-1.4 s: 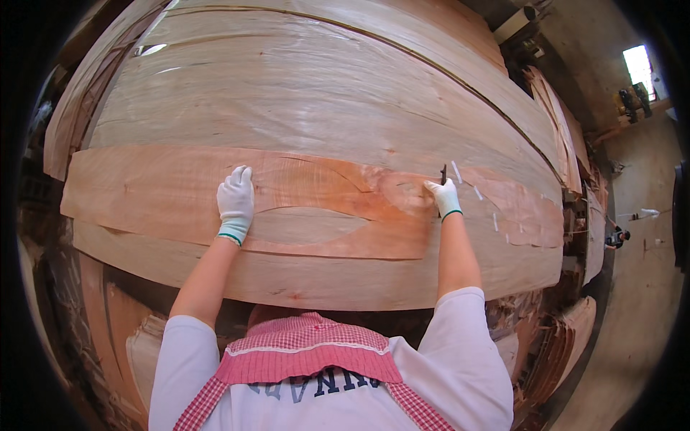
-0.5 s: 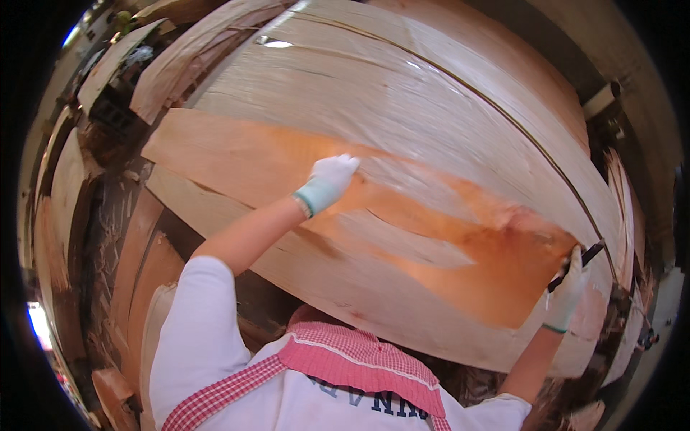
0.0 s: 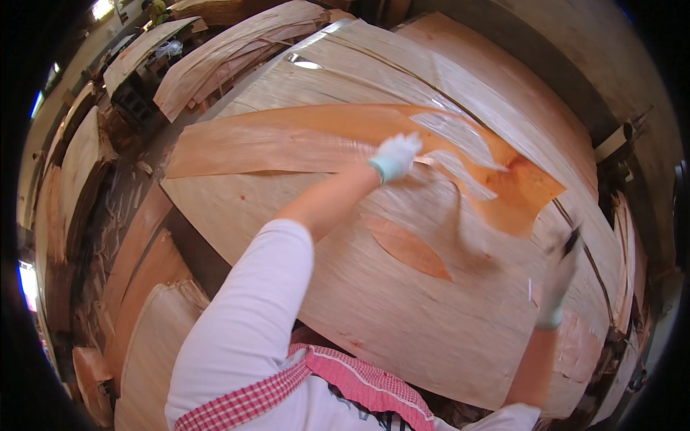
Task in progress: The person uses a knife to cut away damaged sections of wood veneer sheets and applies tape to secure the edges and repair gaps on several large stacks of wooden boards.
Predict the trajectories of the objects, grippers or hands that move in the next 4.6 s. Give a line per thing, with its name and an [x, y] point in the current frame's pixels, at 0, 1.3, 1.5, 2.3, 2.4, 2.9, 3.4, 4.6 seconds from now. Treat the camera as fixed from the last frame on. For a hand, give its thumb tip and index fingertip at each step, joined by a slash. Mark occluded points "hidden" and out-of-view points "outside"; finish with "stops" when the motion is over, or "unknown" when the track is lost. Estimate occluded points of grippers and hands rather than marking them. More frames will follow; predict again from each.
black knife: [570, 242] [459, 289] [439, 286] [371, 270] [375, 265] [422, 281] [469, 286] hidden
white tape strip: hidden [453, 269] [423, 265] [361, 249] [363, 247] [406, 285] [453, 286] hidden
large pale veneer sheet: [388, 280] [388, 280] [388, 280] [388, 280] [388, 280] [388, 280] [388, 280] [360, 270]
left hand: [410, 159]/[416, 146] [446, 274]/[448, 261] [425, 252]/[427, 229] [367, 210]/[371, 196] [365, 222]/[369, 203] [415, 241]/[417, 216] [434, 274]/[444, 260] [240, 255]/[241, 259]
right hand: [563, 236]/[567, 221] [446, 284]/[444, 282] [423, 283]/[422, 275] [362, 262]/[359, 268] [364, 263]/[363, 269] [415, 281]/[424, 283] [455, 282]/[455, 287] [412, 420]/[408, 417]

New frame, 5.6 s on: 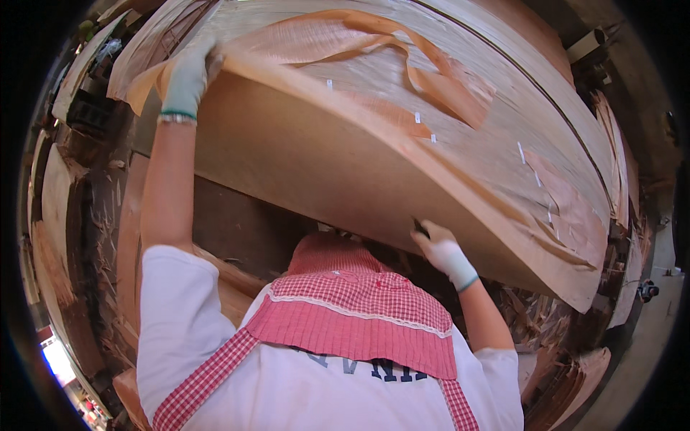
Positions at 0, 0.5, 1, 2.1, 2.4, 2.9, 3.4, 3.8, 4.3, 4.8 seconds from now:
black knife: [420, 228] [420, 120] hidden [247, 190] [164, 149] [165, 111] [165, 114] [165, 120] hidden hidden
long thin wooden stick: [534, 82] [534, 82] [534, 82] [534, 82] [534, 82] [534, 82] [534, 82] [534, 82] [534, 82] [412, 11]
large pale veneer sheet: [388, 129] [459, 97] [432, 104] [320, 97] [320, 97] [320, 97] [320, 97] [320, 97] [320, 97] [333, 62]
curled veneer offcut: hidden [371, 104] [245, 240] hidden hidden hidden hidden hidden hidden hidden
left hand: [209, 38]/[214, 41] [207, 2]/[215, 1] [191, 22]/[202, 18] [196, 201]/[201, 203] [132, 223]/[136, 221] [111, 152]/[116, 151] [128, 106]/[130, 108] [163, 40]/[167, 42] outside outside
right hand: [416, 231]/[422, 234] [422, 111]/[435, 105] [310, 200]/[315, 197] [236, 197]/[248, 205] [159, 157]/[164, 165] [159, 112]/[162, 116] [163, 112]/[168, 116] [163, 118]/[167, 123] [153, 163]/[153, 174] [152, 175]/[152, 179]

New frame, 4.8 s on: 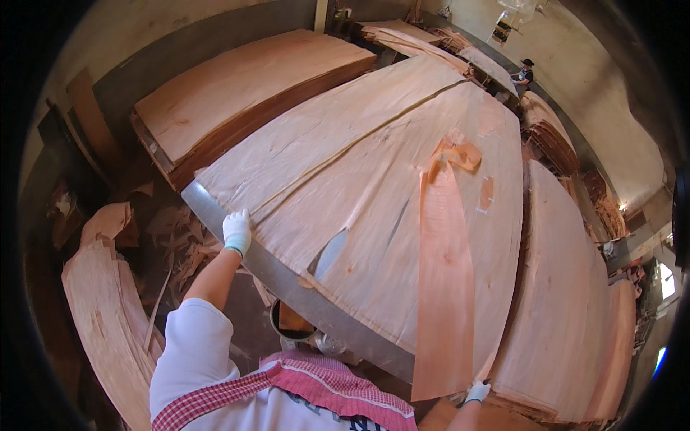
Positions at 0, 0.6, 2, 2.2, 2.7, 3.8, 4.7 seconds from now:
black knife: hidden hidden hidden hidden [353, 344] [212, 205] [223, 175]
white tape strip: hidden hidden hidden hidden hidden [199, 207] [214, 171]
long thin wooden stick: [372, 131] [397, 145] [450, 194] stops
large pale veneer sheet: [399, 215] [413, 214] [418, 225] stops
left hand: [247, 222]/[245, 214] [283, 250]/[282, 248] [359, 322]/[359, 319] [335, 317]/[337, 317] [226, 235]/[230, 233] [216, 167]/[219, 167] [226, 159]/[230, 159]
right hand: [480, 378]/[480, 380] [502, 384]/[499, 385] [389, 403]/[382, 403] [385, 407]/[374, 405] [337, 344]/[342, 349] [202, 205]/[202, 210] [217, 169]/[218, 174]

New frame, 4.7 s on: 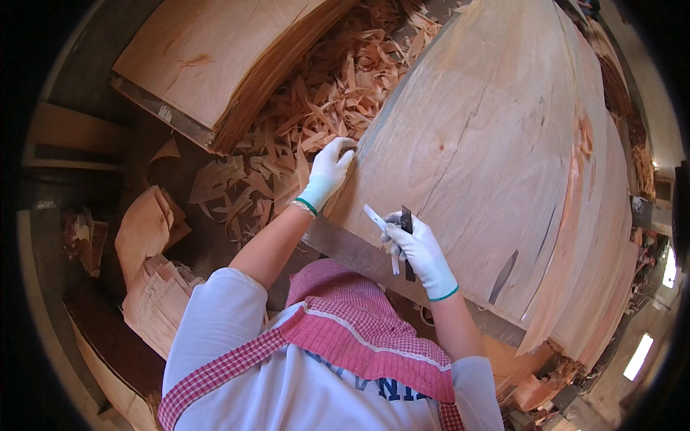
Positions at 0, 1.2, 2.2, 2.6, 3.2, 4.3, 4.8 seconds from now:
black knife: [408, 237] [403, 176] [405, 159] [404, 161] [407, 165] [398, 167] [468, 198]
white tape strip: [379, 222] [390, 152] [380, 143] [379, 143] [387, 150] [385, 162] [453, 182]
left hand: [351, 152]/[353, 146] [363, 150]/[364, 146] [364, 144]/[369, 133] [364, 143]/[367, 128] [371, 148]/[376, 133] [369, 158]/[382, 140] [399, 152]/[410, 141]
right hand: [391, 224]/[387, 225] [393, 155]/[392, 159] [389, 146]/[388, 150] [387, 146]/[387, 149] [392, 151]/[390, 154] [382, 159]/[384, 167] [459, 186]/[457, 188]

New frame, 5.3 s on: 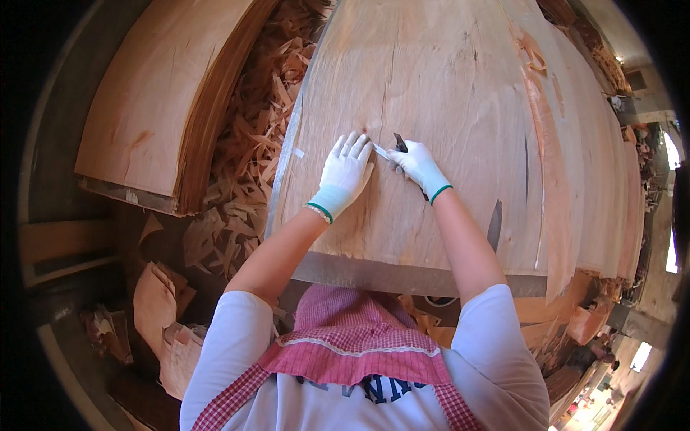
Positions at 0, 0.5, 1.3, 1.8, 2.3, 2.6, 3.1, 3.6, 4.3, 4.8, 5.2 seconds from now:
long reddish veneer strip: [550, 151] [550, 151] [550, 151] [550, 151] [564, 200] [585, 231] [604, 245] [567, 210] [593, 213] [676, 216] hidden
black knife: [404, 153] [396, 186] [513, 269] [534, 308] [546, 304] [576, 325] [564, 343] [552, 324] [571, 347] outside [603, 371]
long thin wooden stick: hidden hidden [551, 148] [551, 148] [551, 148] [551, 148] [543, 93] [411, 63] [438, 33] stops
left hand: [370, 165]/[369, 142] [375, 170]/[377, 149] [303, 203]/[303, 176] [387, 228]/[391, 205] [468, 252]/[476, 240] [514, 271]/[506, 265] [507, 240]/[505, 240] [310, 238]/[311, 249] [183, 289]/[186, 284] [181, 199]/[188, 187] [212, 103]/[218, 103]
right hand: [388, 153]/[391, 157] [381, 172]/[384, 181] [508, 261]/[507, 263] [539, 303]/[538, 302] [557, 300]/[554, 300] [589, 318]/[586, 316] [582, 346]/[575, 343] [574, 323]/[569, 320] [617, 344]/[615, 335] unknown

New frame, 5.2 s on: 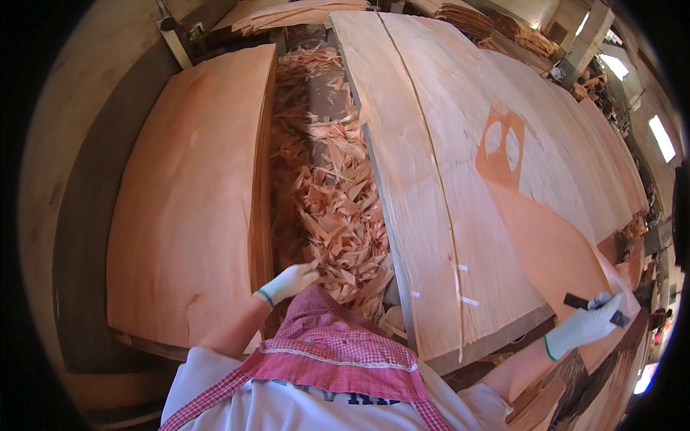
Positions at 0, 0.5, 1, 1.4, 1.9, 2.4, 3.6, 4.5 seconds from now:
long reddish veneer strip: [534, 232] [464, 139] [473, 124] [523, 147] [563, 217] [610, 176] [507, 223] [489, 209]
black knife: [595, 309] [586, 311] [590, 286] [635, 269] [654, 307] [612, 279] [528, 319] [537, 238]
small veneer scrap: hidden [360, 136] [308, 163] hidden hidden hidden hidden hidden
left hand: [317, 276]/[316, 273] [361, 129]/[363, 136] [289, 172]/[285, 169] [408, 127]/[409, 140] [517, 139]/[526, 134] [534, 38]/[537, 40] [489, 143]/[489, 144] [519, 177]/[523, 169]
right hand: [613, 297]/[610, 291] [606, 305]/[621, 291] [607, 285]/[624, 269] [643, 253]/[644, 255] [668, 292]/[663, 297] [630, 266]/[627, 267] [534, 310]/[533, 314] [537, 239]/[535, 246]

